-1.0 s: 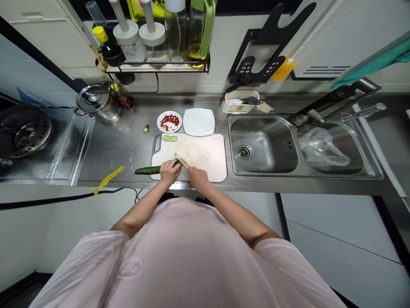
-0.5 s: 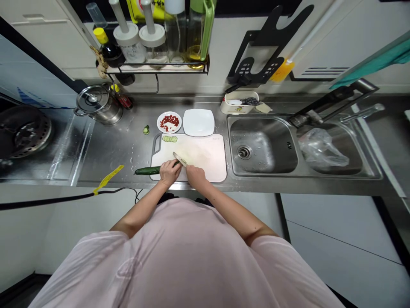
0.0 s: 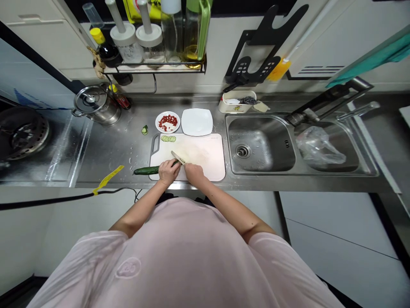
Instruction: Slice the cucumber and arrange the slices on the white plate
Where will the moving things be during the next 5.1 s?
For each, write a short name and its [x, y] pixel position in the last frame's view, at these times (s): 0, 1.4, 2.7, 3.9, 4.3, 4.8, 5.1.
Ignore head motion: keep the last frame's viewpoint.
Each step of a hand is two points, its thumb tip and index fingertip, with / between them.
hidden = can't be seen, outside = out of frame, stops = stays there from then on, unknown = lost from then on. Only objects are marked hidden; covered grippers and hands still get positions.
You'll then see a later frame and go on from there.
black-handled kitchen knife: [185, 164] [187, 165] [187, 164] [188, 166] [192, 170] [196, 172] [204, 173]
left hand: [180, 167]/[180, 164] [180, 167]/[181, 163] [180, 167]/[181, 163] [179, 166]/[181, 162] [179, 165]/[180, 162] [178, 163]/[179, 160] [177, 161]/[175, 158]
right hand: [189, 169]/[187, 170] [191, 169]/[188, 169] [192, 169]/[188, 168] [192, 169]/[189, 168] [197, 175]/[194, 174] [200, 178]/[197, 177] [205, 176]/[204, 175]

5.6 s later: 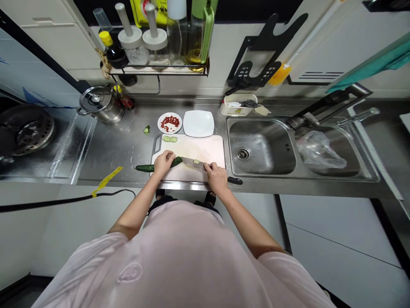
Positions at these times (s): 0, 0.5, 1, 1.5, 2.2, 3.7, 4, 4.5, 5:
black-handled kitchen knife: [208, 169] [207, 169] [205, 169] [206, 169] [207, 167] [202, 166] [201, 165] [202, 165] [196, 170]
thin cucumber slice: [196, 162] [192, 160] [184, 153] [176, 141] stops
left hand: [174, 155]/[174, 154] [191, 162]/[191, 158] [183, 153]/[182, 151] [174, 142]/[174, 139] [174, 139]/[176, 137] [174, 157]/[174, 156] [178, 160]/[175, 156] [178, 165]/[176, 160] [178, 165]/[176, 159]
right hand: [209, 170]/[205, 164] [206, 170]/[202, 162] [205, 171]/[202, 164] [207, 171]/[204, 164] [209, 172]/[206, 163] [203, 168]/[201, 163] [202, 168]/[200, 165] [202, 168]/[201, 166] [197, 172]/[196, 169]

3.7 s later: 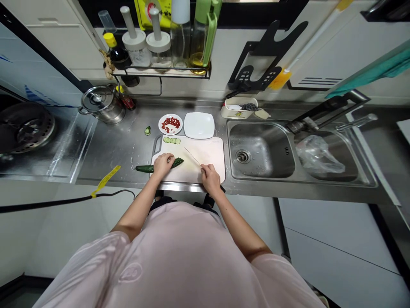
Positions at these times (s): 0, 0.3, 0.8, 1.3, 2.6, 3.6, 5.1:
black-handled kitchen knife: [202, 168] [201, 167] [202, 167] [196, 171] [192, 173] [188, 170] [186, 166]
left hand: [174, 158]/[174, 157] [178, 161]/[175, 157] [178, 166]/[176, 161] [178, 166]/[176, 160] [179, 165]/[179, 163] stops
right hand: [203, 170]/[201, 165] [202, 170]/[200, 166] [202, 170]/[200, 167] [197, 174]/[196, 171] [196, 178]/[194, 178] [192, 174]/[190, 175] [189, 172]/[187, 173]

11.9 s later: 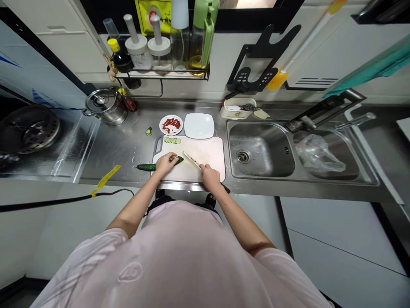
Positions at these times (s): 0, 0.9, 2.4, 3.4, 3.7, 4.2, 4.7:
thin cucumber slice: [192, 159] [191, 159] [180, 141] stops
left hand: [177, 158]/[177, 156] [192, 159]/[190, 155] [178, 142]/[179, 139] [174, 146]/[174, 145] [175, 152]/[174, 151] [178, 164]/[177, 158] [179, 166]/[178, 159]
right hand: [205, 171]/[201, 169] [203, 168]/[200, 161] [210, 172]/[207, 166] [209, 172]/[208, 164] [207, 170]/[206, 166] [206, 169]/[204, 164] [203, 170]/[201, 165]

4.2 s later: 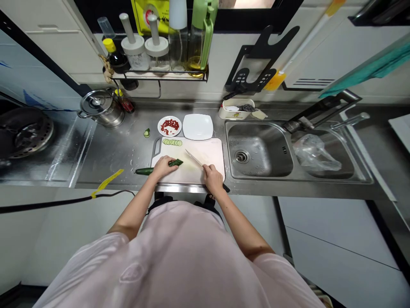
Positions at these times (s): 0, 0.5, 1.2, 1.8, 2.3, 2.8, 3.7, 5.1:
black-handled kitchen knife: [205, 169] [201, 169] [191, 174] [191, 174] [190, 173] [189, 172] [187, 169] [186, 167]
right hand: [206, 171]/[203, 166] [202, 172]/[201, 167] [196, 180]/[193, 178] [195, 180]/[193, 180] [194, 180]/[192, 180] [194, 179]/[191, 179] [191, 174]/[189, 175] [189, 172]/[187, 173]

